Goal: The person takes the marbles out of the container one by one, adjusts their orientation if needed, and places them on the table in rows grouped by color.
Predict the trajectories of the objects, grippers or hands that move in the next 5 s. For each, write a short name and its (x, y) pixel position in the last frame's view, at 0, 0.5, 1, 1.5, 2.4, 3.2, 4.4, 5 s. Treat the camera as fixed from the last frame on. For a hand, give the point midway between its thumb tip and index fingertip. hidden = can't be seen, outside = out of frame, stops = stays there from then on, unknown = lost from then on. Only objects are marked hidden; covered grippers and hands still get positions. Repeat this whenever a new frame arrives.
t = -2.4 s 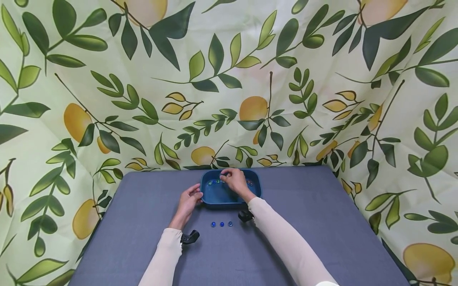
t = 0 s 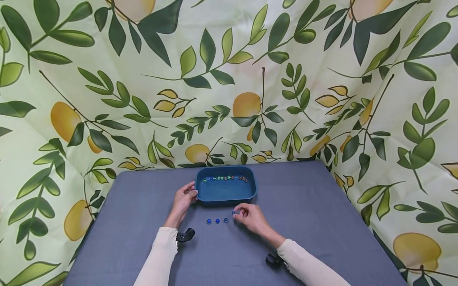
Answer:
right hand: (236, 217) (236, 221) (236, 222) (236, 222) (240, 209) (230, 182) (213, 171) (211, 176)

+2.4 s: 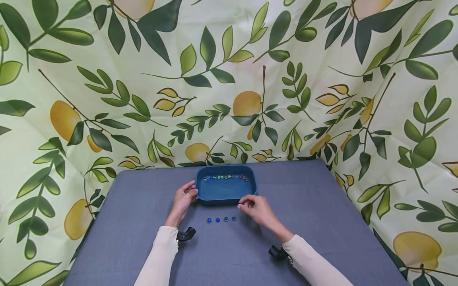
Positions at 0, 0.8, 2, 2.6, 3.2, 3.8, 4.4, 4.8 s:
right hand: (241, 208) (231, 182) (213, 170) (212, 175) (213, 178) stops

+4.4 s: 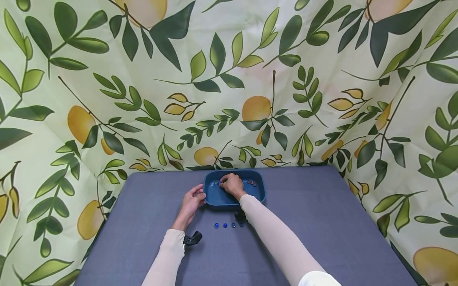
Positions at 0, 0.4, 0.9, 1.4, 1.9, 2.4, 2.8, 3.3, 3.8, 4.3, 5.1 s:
blue glass marble: (220, 184) (220, 181) (219, 177) (225, 175) (238, 182) (251, 196) (253, 210) (250, 217) (249, 221) stops
right hand: (221, 185) (221, 183) (221, 178) (226, 176) (240, 183) (252, 198) (256, 213) (254, 221) (253, 225) (253, 227) (259, 221)

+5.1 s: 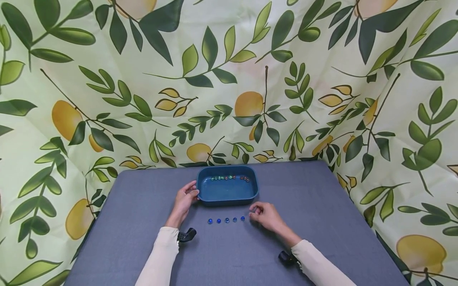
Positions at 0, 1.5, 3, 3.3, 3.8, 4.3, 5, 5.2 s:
right hand: (252, 215) (235, 177) (223, 173) (222, 175) (223, 177) (223, 179) stops

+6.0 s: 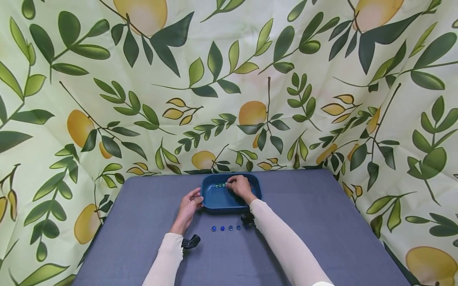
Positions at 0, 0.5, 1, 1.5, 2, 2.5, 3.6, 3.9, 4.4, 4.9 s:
green glass marble: (227, 184) (227, 180) (229, 182) (229, 193) (224, 211) (217, 227) (213, 237) stops
right hand: (228, 185) (229, 181) (230, 183) (230, 195) (226, 214) (218, 230) (215, 241) (214, 241) (217, 237) (226, 220)

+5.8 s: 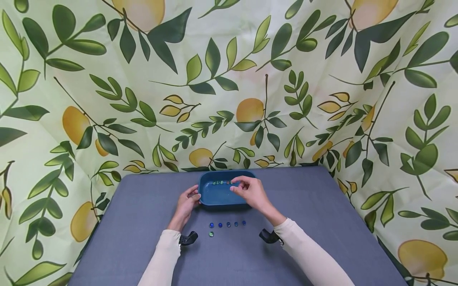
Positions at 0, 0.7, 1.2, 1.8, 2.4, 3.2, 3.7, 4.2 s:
right hand: (233, 187) (228, 174) (225, 177) (223, 180) stops

